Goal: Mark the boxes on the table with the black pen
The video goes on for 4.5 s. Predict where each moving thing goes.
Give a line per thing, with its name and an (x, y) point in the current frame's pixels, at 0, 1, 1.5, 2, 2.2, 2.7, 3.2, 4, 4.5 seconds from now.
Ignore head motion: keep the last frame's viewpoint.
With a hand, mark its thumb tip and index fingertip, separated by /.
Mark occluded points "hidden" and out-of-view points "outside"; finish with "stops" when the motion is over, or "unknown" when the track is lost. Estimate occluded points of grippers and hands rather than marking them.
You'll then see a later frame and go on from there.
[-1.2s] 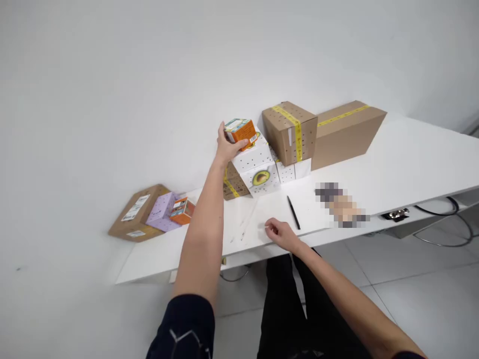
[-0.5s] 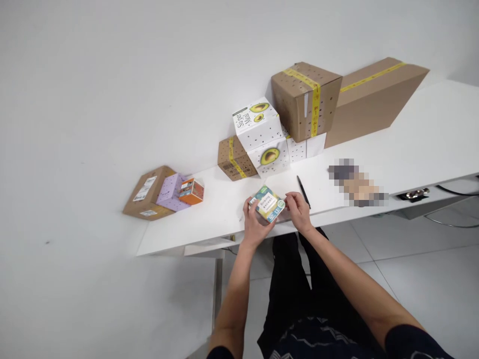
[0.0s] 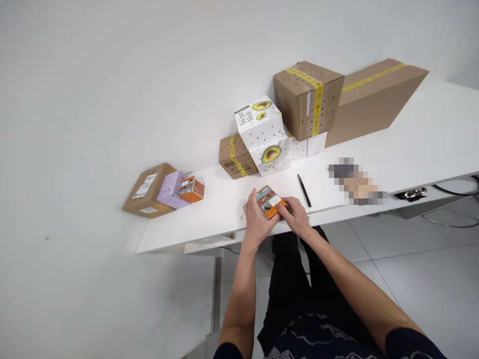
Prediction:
small orange box: (269, 202) (270, 202) (269, 203) (276, 198) (276, 198) (277, 195) (277, 194) (276, 195) (280, 197)
black pen: (304, 190) (304, 190) (304, 189) (313, 192) (328, 189) (307, 182) (299, 180) (295, 179) (326, 179)
left hand: (279, 214)/(254, 189) (279, 220)/(259, 201) (278, 215)/(251, 198) (279, 210)/(272, 197) (279, 207)/(274, 197) (285, 205)/(281, 195) (284, 205)/(280, 194) (284, 205)/(281, 194) (284, 212)/(258, 194)
right hand: (278, 205)/(277, 202) (291, 200)/(285, 202) (300, 190)/(303, 180) (313, 188)/(306, 187) (318, 187)/(322, 186) (287, 182)/(288, 185) (283, 183)/(284, 190) (282, 183)/(284, 191) (316, 179)/(316, 187)

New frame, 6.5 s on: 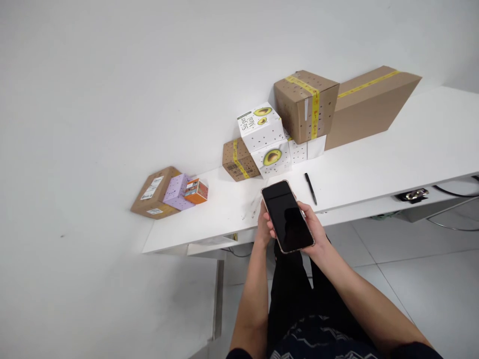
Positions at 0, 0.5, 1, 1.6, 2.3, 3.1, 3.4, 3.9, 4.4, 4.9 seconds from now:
small orange box: hidden hidden (273, 199) (211, 199) (177, 182) stops
smartphone: (287, 215) (286, 216) (303, 212) (352, 177) (356, 184) stops
small dotted cardboard box with yellow tape: (239, 160) (239, 160) (239, 160) (239, 160) (239, 160) (235, 160) (231, 165) (231, 167) (242, 195) (244, 197)
right hand: (293, 203)/(271, 205) (291, 204)/(270, 205) (312, 198)/(288, 199) (342, 184)/(349, 173) (314, 187)/(313, 182) (324, 183)/(321, 186) (323, 184)/(320, 187) (323, 184)/(321, 188) (321, 185)/(320, 188) (311, 185)/(315, 182)

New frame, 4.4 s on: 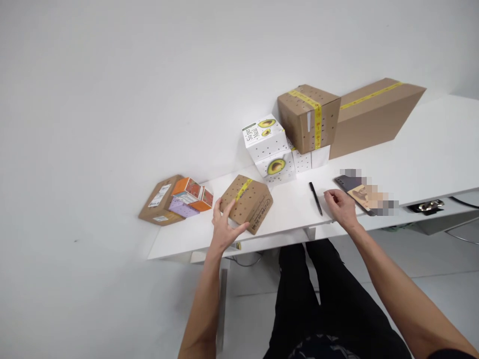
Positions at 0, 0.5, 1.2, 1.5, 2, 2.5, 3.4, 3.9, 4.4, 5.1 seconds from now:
black pen: (316, 198) (317, 198) (317, 194) (316, 192) (317, 192) (319, 191) (285, 234) (320, 217) (323, 208) (321, 210)
small dotted cardboard box with yellow tape: (246, 203) (249, 205) (251, 205) (257, 202) (260, 201) (260, 200) (257, 201) (277, 207) (285, 206) (286, 206)
left hand: (247, 221)/(234, 200) (237, 228)/(220, 204) (242, 220)/(237, 205) (250, 219)/(247, 204) (259, 216)/(253, 202) (262, 217)/(257, 203) (253, 209)/(243, 192) (261, 206)/(261, 207) (270, 209)/(266, 208) (290, 213)/(268, 207)
right hand: (327, 194)/(325, 197) (316, 194)/(320, 191) (315, 196)/(318, 192) (317, 197)/(317, 195) (319, 197)/(318, 196) (321, 196)/(319, 196) (281, 225)/(277, 219) (313, 211)/(303, 202) (310, 207)/(306, 200) (305, 211)/(309, 200)

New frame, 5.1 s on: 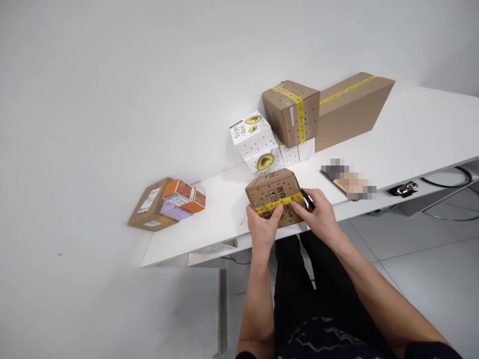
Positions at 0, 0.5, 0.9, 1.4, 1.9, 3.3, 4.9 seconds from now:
black pen: (308, 199) (307, 202) (307, 206) (310, 204) (316, 204) (308, 196) (307, 181)
small dotted cardboard box with yellow tape: (275, 198) (274, 194) (272, 194) (273, 194) (274, 196) (275, 194) (278, 189)
left hand: (280, 205)/(259, 202) (278, 211)/(258, 204) (275, 216)/(260, 208) (270, 219)/(263, 210) (250, 208)/(239, 197) (259, 209)/(251, 201) (271, 208)/(265, 201)
right hand: (293, 202)/(297, 191) (293, 205)/(296, 194) (294, 207)/(296, 198) (297, 204)/(296, 196) (306, 203)/(303, 199) (299, 193)/(297, 192) (308, 185)/(302, 180)

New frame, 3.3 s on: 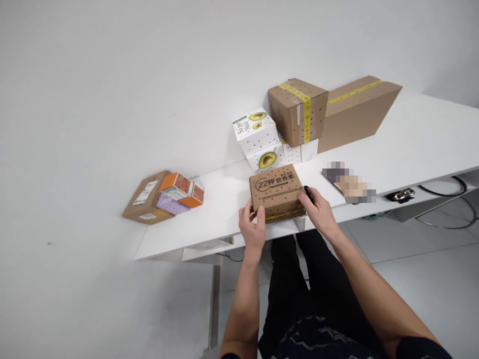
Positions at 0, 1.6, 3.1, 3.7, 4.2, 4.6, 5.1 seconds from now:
black pen: (310, 196) (309, 182) (315, 181) stops
small dotted cardboard box with yellow tape: (277, 193) (280, 188) (275, 182) (276, 180) (274, 179) (279, 181) (279, 183)
left hand: (260, 207)/(251, 199) (272, 207)/(266, 200) (286, 200)/(274, 183) (287, 200)/(273, 180) (288, 201)/(269, 178) (279, 205)/(260, 184) (278, 203)/(277, 194)
right hand: (301, 193)/(298, 193) (309, 186)/(303, 181) (291, 183)/(284, 175) (291, 181)/(283, 172) (293, 184)/(287, 174) (372, 184)/(381, 173) (333, 187)/(348, 169)

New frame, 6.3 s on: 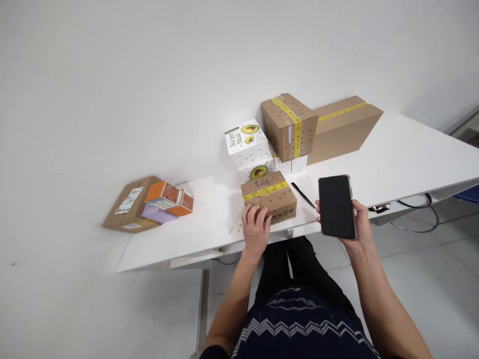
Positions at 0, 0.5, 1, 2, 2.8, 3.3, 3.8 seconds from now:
black pen: (303, 194) (303, 194) (303, 194) (289, 187) (281, 190) (279, 192) (327, 186)
smartphone: (337, 206) (330, 201) (326, 192) (308, 199) stops
right hand: (350, 198)/(324, 195) (331, 194)/(325, 189) (316, 194)/(323, 190) (274, 186)/(270, 190) (268, 192)/(269, 198) (267, 193)/(268, 199) (310, 180)/(305, 184)

